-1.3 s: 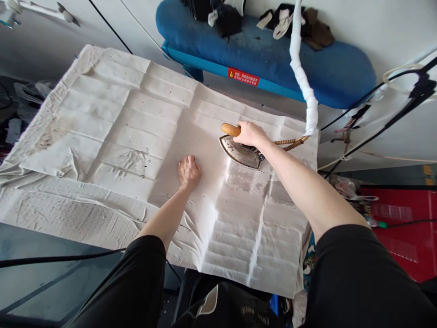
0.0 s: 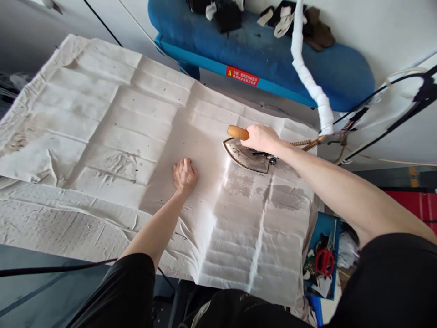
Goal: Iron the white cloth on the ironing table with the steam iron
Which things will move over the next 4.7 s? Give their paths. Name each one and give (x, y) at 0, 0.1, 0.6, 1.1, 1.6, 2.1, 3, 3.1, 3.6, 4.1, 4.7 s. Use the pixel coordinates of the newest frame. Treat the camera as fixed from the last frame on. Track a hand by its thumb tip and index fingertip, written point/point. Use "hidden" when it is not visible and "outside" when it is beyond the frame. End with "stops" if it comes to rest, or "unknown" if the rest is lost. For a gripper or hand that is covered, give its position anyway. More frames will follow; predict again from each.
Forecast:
steam iron with wooden handle: (249, 153) (255, 154) (259, 157) (258, 158) (255, 156) (236, 149) (259, 156) (258, 158) (258, 158) (259, 158) (277, 170)
right hand: (244, 141)/(247, 139) (249, 144)/(253, 143) (255, 149)/(257, 132) (256, 149)/(258, 148) (250, 144)/(255, 143) (228, 137)/(233, 126) (251, 147)/(255, 145) (255, 149)/(259, 149) (253, 149)/(259, 129) (253, 149)/(255, 132) (273, 165)/(282, 149)

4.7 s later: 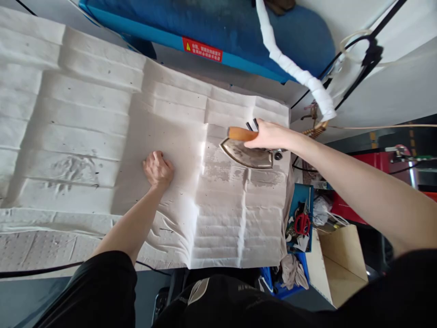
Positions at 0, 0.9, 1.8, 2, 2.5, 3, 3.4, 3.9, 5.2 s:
steam iron with wooden handle: (249, 151) (258, 172) (260, 177) (263, 177) (262, 177) (265, 178) (279, 178) (278, 177) (257, 171)
left hand: (164, 162)/(163, 156) (165, 163)/(163, 156) (177, 177)/(172, 175) (191, 187)/(184, 183) (187, 192)/(182, 186) (188, 192)/(183, 186) stops
right hand: (243, 147)/(251, 130) (259, 175)/(265, 173) (258, 173)/(262, 170) (258, 173)/(262, 168) (258, 173)/(261, 169) (267, 174)/(269, 170) (280, 174)/(282, 162) (279, 174)/(280, 168) (258, 166)/(259, 161)

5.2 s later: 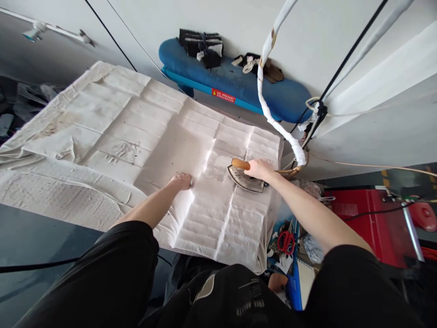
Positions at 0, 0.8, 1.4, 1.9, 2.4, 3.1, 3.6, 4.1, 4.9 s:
steam iron with wooden handle: (247, 177) (245, 178) (219, 163) (208, 162) (209, 163) (209, 164) (223, 167) (226, 170) (227, 171)
left hand: (192, 187)/(190, 182) (193, 187)/(190, 182) (192, 190)/(191, 181) (192, 183)/(187, 184) (176, 203)/(163, 203) (179, 201)/(165, 203) stops
right hand: (247, 172)/(250, 171) (243, 172)/(245, 172) (216, 157)/(221, 156) (206, 156)/(210, 146) (206, 158)/(211, 158) (206, 157)/(211, 157) (222, 161)/(225, 161) (225, 165)/(227, 154) (224, 166)/(228, 165)

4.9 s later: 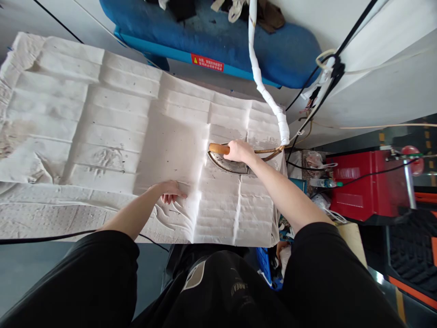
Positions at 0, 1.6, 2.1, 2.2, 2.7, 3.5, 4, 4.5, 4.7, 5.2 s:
steam iron with wooden handle: (229, 159) (268, 116) (267, 116) (267, 116) (268, 117) (274, 117) (274, 117) (274, 118) (275, 118) (250, 110)
right hand: (225, 155)/(228, 152) (268, 110)/(274, 99) (269, 109)/(272, 107) (269, 109)/(272, 107) (268, 109)/(272, 107) (274, 111)/(281, 100) (276, 111)/(280, 111) (278, 111)/(281, 111) (279, 111)/(282, 111) (250, 101)/(256, 98)

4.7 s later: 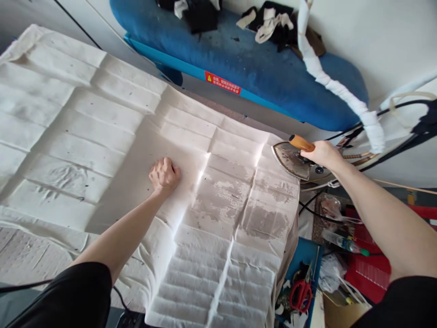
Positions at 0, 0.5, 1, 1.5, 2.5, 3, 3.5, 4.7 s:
steam iron with wooden handle: (294, 159) (264, 146) (265, 144) (265, 144) (267, 143) (286, 165) stops
right hand: (299, 152)/(303, 152) (266, 136)/(273, 133) (263, 136)/(273, 121) (264, 133)/(277, 133) (267, 135)/(276, 133) (290, 160)/(295, 157) (290, 158)/(298, 156) (290, 157)/(295, 155)

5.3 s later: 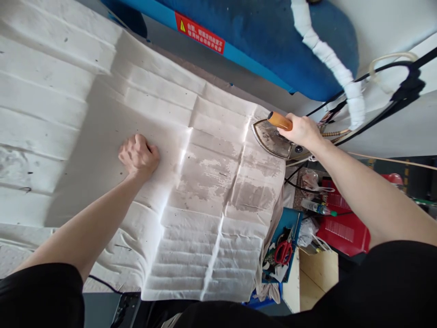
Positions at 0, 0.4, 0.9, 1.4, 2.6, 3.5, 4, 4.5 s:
steam iron with wooden handle: (274, 138) (274, 137) (273, 137) (244, 125) (244, 125) (178, 153) (115, 179) (66, 220)
left hand: (149, 147)/(149, 144) (149, 147)/(148, 145) (150, 146)/(149, 145) (152, 147)/(151, 143) (150, 146)/(148, 144) (150, 147)/(151, 144) (74, 206)/(74, 199) (42, 314)/(45, 321)
right hand: (277, 130)/(284, 122) (279, 130)/(284, 127) (280, 128)/(283, 127) (241, 115)/(246, 106) (238, 113)/(247, 107) unknown

